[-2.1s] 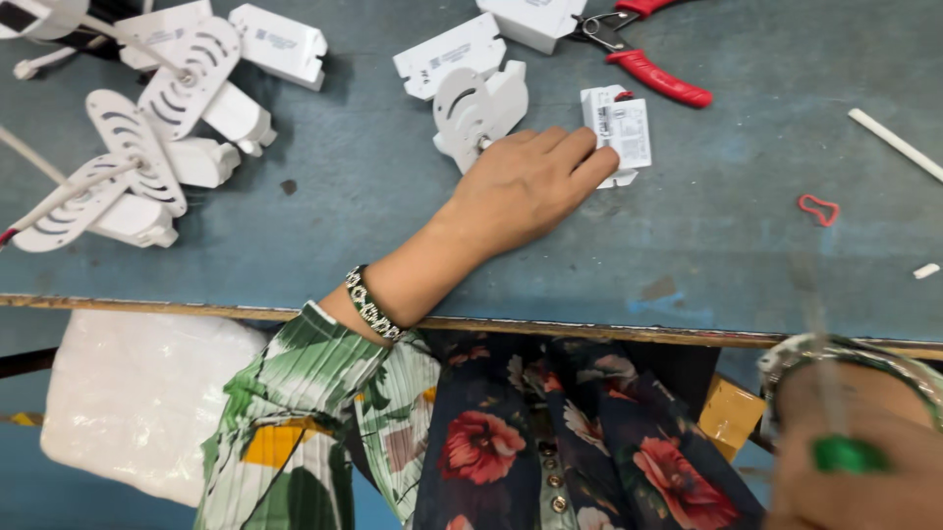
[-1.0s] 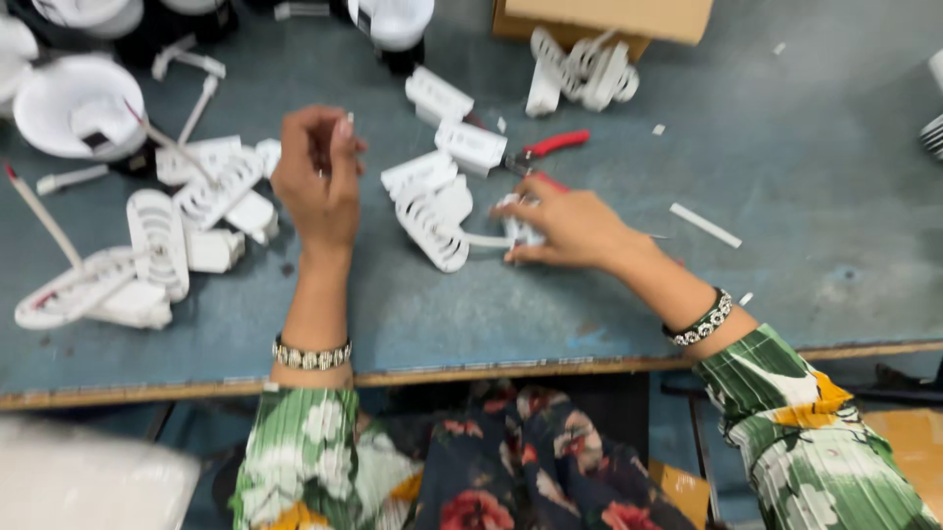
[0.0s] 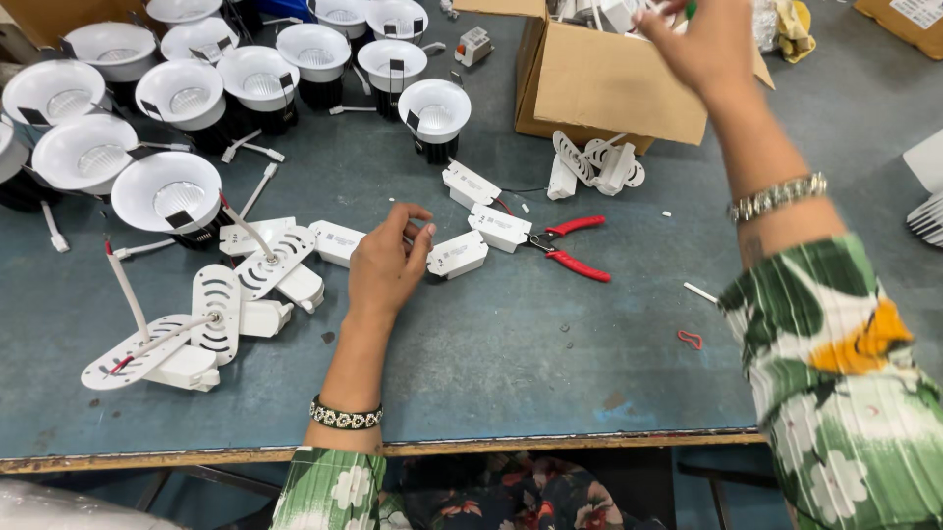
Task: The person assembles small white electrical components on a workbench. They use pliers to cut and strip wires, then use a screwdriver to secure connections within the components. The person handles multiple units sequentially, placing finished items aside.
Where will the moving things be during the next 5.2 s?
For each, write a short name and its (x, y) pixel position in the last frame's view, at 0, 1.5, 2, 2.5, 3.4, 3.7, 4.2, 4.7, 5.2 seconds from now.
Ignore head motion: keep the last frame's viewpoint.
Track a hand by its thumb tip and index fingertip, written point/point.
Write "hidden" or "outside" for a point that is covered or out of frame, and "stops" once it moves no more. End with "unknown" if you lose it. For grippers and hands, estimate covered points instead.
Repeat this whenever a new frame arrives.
green-handled screwdriver: (688, 9) (627, 195) (611, 230) (547, 292) (529, 265) (539, 240) (603, 278) (615, 264) (627, 250)
white track adapter with oval plate and cable: (567, 165) (572, 163) (542, 208) (463, 291) (506, 288) (494, 295) (464, 303) stops
white LED driver box: (500, 228) (500, 228) (500, 228) (500, 228) (500, 228) (508, 221) (568, 270) (549, 214) (556, 304)
white LED driver box: (457, 255) (471, 242) (467, 247) (478, 237) stops
red-handled pliers: (564, 244) (564, 244) (564, 244) (564, 244) (564, 244) (564, 244) (564, 244) (607, 218) (587, 203)
left hand: (432, 228)/(424, 219) (440, 231)/(435, 222) (450, 238)/(441, 231) (442, 222)/(443, 214) (496, 245)/(493, 239) (482, 237)/(479, 235) (476, 231)/(472, 231) (476, 232)/(473, 234) (501, 253)/(505, 244)
right hand: (640, 40)/(653, 29) (623, 130)/(621, 134) (602, 157)/(594, 165) (512, 224)/(508, 236) (497, 265)/(494, 258) (516, 248)/(529, 213) (573, 229)/(569, 263) (562, 178)/(569, 218) (582, 268)/(586, 246)

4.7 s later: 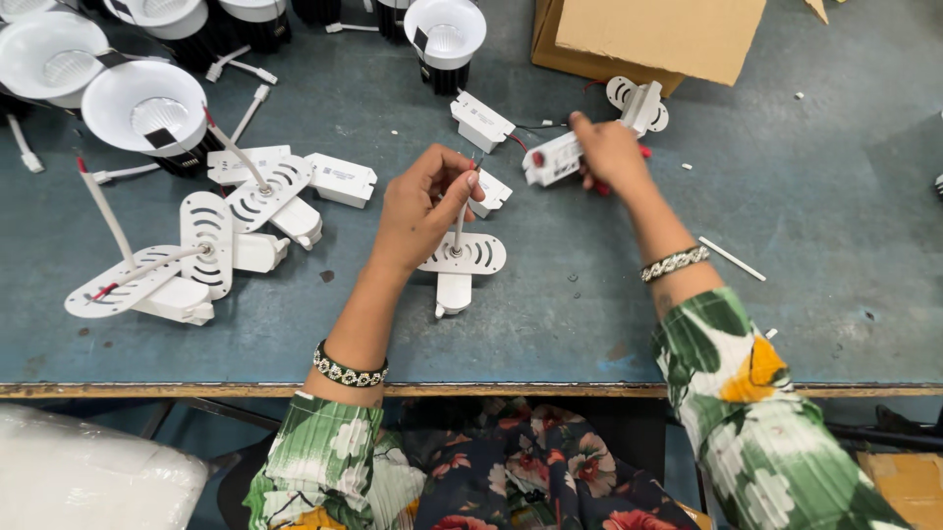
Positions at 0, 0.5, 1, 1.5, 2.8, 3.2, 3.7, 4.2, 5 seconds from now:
green-handled screwdriver: (624, 217) (639, 202) (607, 209) (611, 226) (655, 231) (627, 237) (621, 238) (601, 240) (595, 241)
white track adapter with oval plate and cable: (458, 262) (462, 265) (465, 261) (460, 249) (434, 289) (439, 285) stops
white LED driver box: (556, 159) (557, 258) stops
red-handled pliers: (619, 166) (594, 149) stops
left hand: (476, 174)/(472, 177) (503, 199)/(508, 190) (525, 221)/(529, 207) (540, 234)/(543, 217) (526, 283)/(525, 277) (535, 279)/(538, 274) stops
right hand: (574, 118)/(577, 164) (588, 220)/(594, 196) (561, 229)/(557, 195) (564, 223)/(568, 207) (767, 188)/(710, 221) (730, 186)/(675, 219) (730, 182)/(674, 217) (677, 189)/(643, 230) (659, 192)/(636, 240)

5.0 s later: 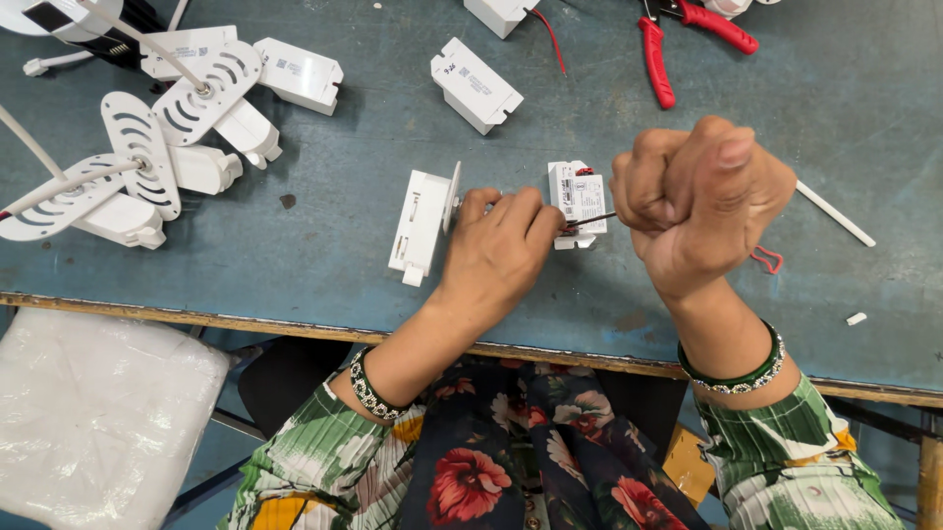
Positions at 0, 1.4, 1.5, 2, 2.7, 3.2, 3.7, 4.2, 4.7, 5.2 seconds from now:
green-handled screwdriver: (625, 212) (637, 208) (638, 207) (662, 205) (651, 207) (614, 215) (613, 214) (618, 215) (622, 213) (639, 208)
white track adapter with oval plate and cable: (427, 222) (452, 227) (445, 227) (446, 226) (414, 198) (411, 193) (409, 187) (409, 240) (412, 239) (420, 248)
left hand: (552, 228)/(552, 223) (552, 247)/(565, 237) (553, 249)/(565, 239) (553, 244)/(563, 238) (543, 235)/(547, 229) (545, 238)/(535, 230) (538, 235)/(535, 224) (533, 236)/(532, 237) (542, 235)/(538, 235) (544, 227)/(552, 216)
right hand: (749, 151)/(693, 212) (770, 134)/(709, 197) (784, 132)/(717, 192) (867, 133)/(766, 201) (861, 130)/(756, 193) (763, 161)/(700, 204) (746, 161)/(696, 203) (751, 180)/(702, 220) (751, 180)/(698, 227) (788, 153)/(714, 201)

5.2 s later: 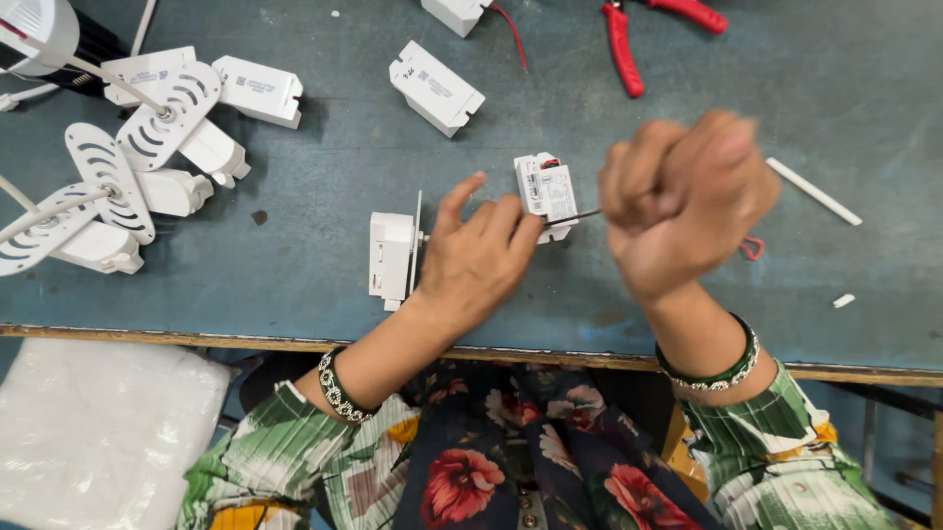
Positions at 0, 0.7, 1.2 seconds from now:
green-handled screwdriver: (607, 211) (723, 141) (719, 135)
white track adapter with oval plate and cable: (398, 255) outside hidden
white LED driver box: (547, 196) outside hidden
left hand: (524, 227)/(530, 216) outside unknown
right hand: (752, 150)/(686, 200) (899, 31)/(824, 85) (875, 20)/(809, 79)

